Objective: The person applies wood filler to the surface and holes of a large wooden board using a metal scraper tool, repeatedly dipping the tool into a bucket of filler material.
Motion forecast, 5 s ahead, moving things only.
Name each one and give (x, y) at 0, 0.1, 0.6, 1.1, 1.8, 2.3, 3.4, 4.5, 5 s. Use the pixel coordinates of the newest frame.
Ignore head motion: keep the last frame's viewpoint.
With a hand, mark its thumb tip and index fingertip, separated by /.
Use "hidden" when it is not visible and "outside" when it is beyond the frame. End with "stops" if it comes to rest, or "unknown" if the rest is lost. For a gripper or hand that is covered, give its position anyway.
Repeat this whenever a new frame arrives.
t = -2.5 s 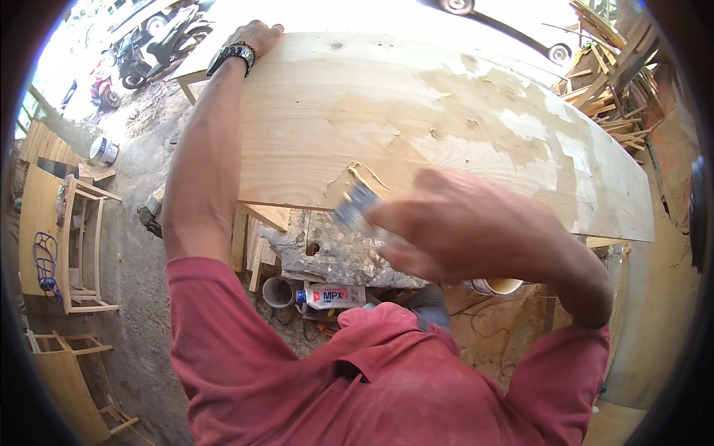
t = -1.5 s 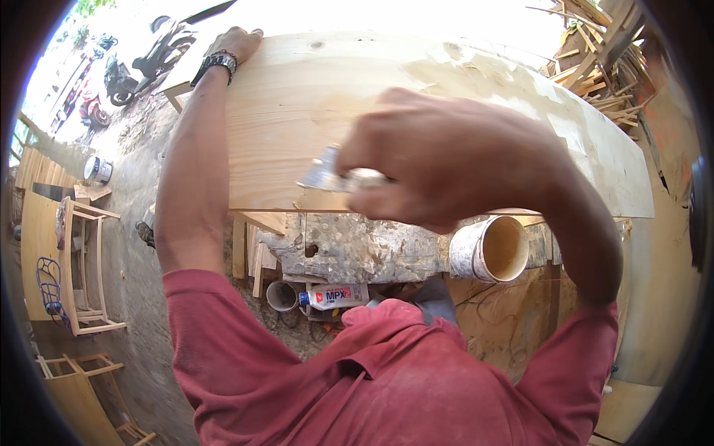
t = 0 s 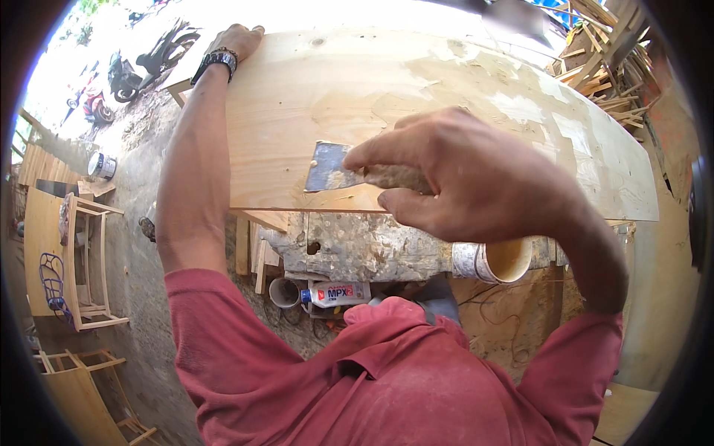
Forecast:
metal putty scraper: (351, 172) (347, 175) (342, 204) (353, 172) (427, 179) (369, 21) (399, 38) (400, 21) (451, 51)
right hand: (388, 196)/(364, 165) (388, 215)/(365, 182) (394, 253)/(372, 218) (419, 202)/(396, 197) (476, 177)/(453, 175) (396, 47)/(388, 43) (397, 44)/(400, 47) (415, 24)/(408, 19) (473, 56)/(457, 46)

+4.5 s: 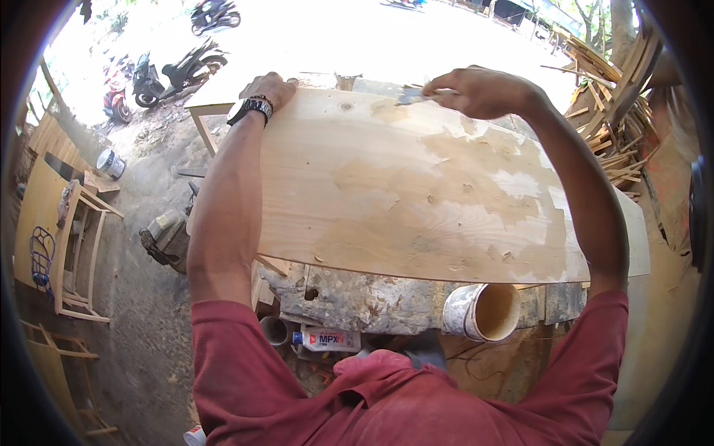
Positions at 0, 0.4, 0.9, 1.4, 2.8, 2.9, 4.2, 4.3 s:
metal putty scraper: (424, 95) (466, 130) (522, 320) hidden (512, 300) (513, 299) (509, 361) (511, 363)
left hand: (292, 83)/(275, 88) (298, 81)/(282, 84) (250, 69)/(245, 68) unknown
right hand: (437, 101)/(431, 93) (484, 138)/(472, 125) (532, 331)/(527, 324) (465, 307)/(466, 304) (516, 309)/(507, 304) (518, 309)/(510, 307) (517, 361)/(513, 356) (519, 363)/(515, 358)

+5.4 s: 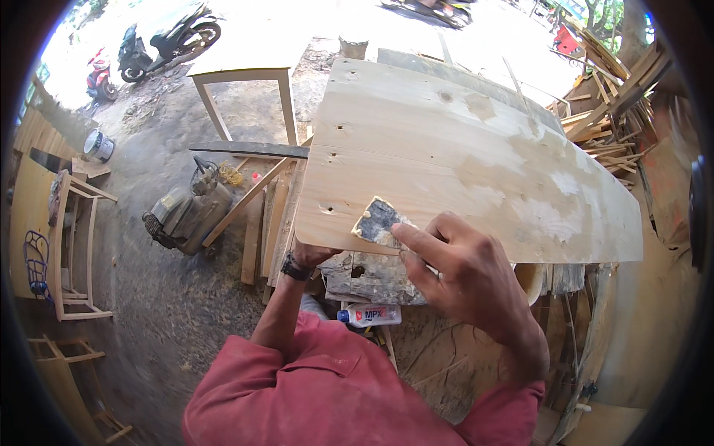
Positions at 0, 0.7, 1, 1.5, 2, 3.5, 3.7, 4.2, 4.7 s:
metal putty scraper: (390, 232) (397, 225) (374, 248) (354, 222) (341, 223) (352, 182) (345, 166) (335, 168) (382, 181)
left hand: (351, 239)/(343, 214) (358, 239)/(341, 203) (356, 247)/(345, 211) (357, 242)/(337, 195) (361, 249)/(338, 195) (360, 252)/(332, 191) (361, 252)/(332, 190) (358, 245)/(335, 191) (359, 241)/(333, 193)
right hand: (416, 266)/(404, 237) (418, 255)/(403, 223) (396, 279)/(384, 242) (379, 258)/(387, 239) (382, 242)/(368, 228) (371, 205)/(369, 190) (360, 192)/(360, 174) (348, 188)/(352, 173) (396, 198)/(395, 183)

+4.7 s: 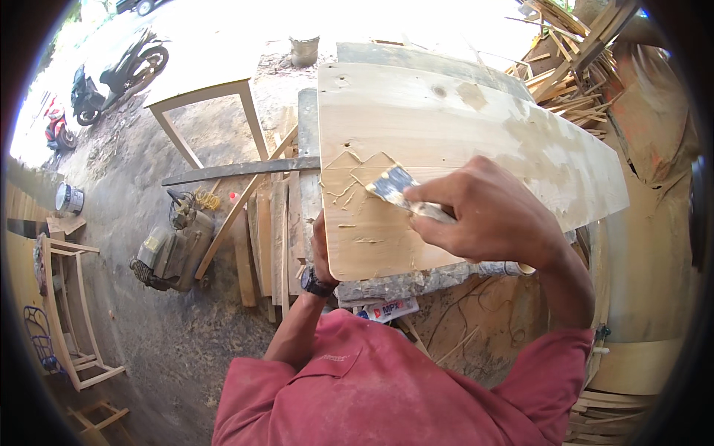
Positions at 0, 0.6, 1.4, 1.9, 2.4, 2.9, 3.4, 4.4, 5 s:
metal putty scraper: (406, 196) (474, 184) (369, 151) (496, 176) (454, 153) (453, 199) (500, 167) (369, 173) (374, 175)
right hand: (427, 213)/(418, 195) (479, 212)/(474, 192) (404, 160)/(390, 150) (517, 179)/(498, 173) (475, 175)/(466, 164) (473, 220)/(462, 203) (509, 183)/(501, 174) (400, 186)/(389, 172) (402, 189)/(397, 170)

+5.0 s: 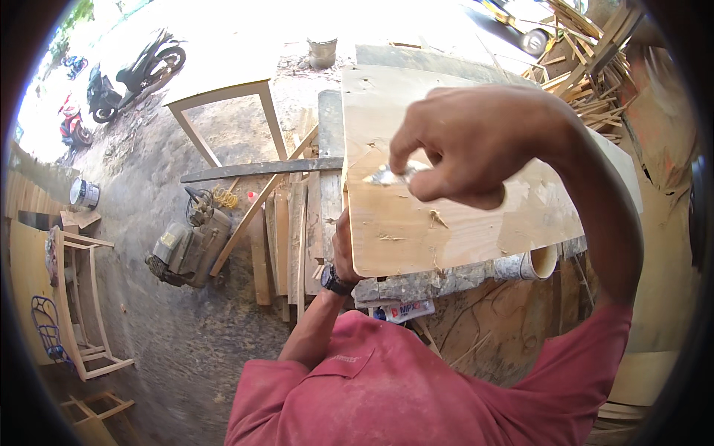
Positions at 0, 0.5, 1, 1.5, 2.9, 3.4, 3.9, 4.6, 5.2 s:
metal putty scraper: (399, 175) (417, 231) (414, 243) (403, 252) (356, 195) (463, 211) (350, 132) (360, 145) (443, 169)
left hand: (393, 252)/(354, 204) (395, 252)/(354, 204) (398, 249)/(355, 202) (386, 256)/(357, 215) (397, 252)/(355, 203) (395, 253)/(353, 203) (403, 256)/(360, 200) (405, 261)/(361, 199) (404, 256)/(361, 200)
right hand: (427, 189)/(422, 171) (450, 238)/(439, 228) (450, 263)/(457, 249) (438, 291)/(445, 267) (378, 164)/(397, 166) (484, 221)/(476, 205) (351, 110)/(379, 112) (363, 117)/(394, 120) (472, 167)/(469, 166)

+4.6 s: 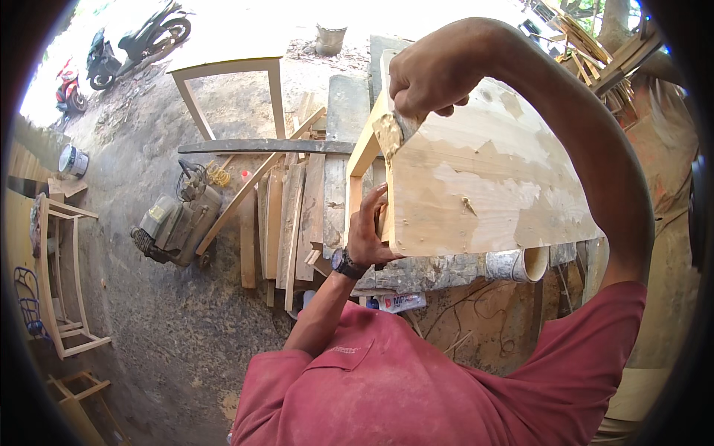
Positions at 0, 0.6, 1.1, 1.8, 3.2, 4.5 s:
metal putty scraper: (399, 126) (491, 158) (487, 240) (476, 304) (507, 234) (477, 235)
left hand: (417, 250)/(381, 183) (415, 244)/(382, 184) (395, 239)/(366, 192) (368, 241)/(366, 227) (393, 238)/(383, 214) (395, 245)/(367, 194)
right hand: (409, 99)/(436, 108) (521, 159)/(510, 159) (473, 271)/(490, 236) (478, 317)/(475, 295) (533, 242)/(519, 233) (508, 254)/(496, 243)

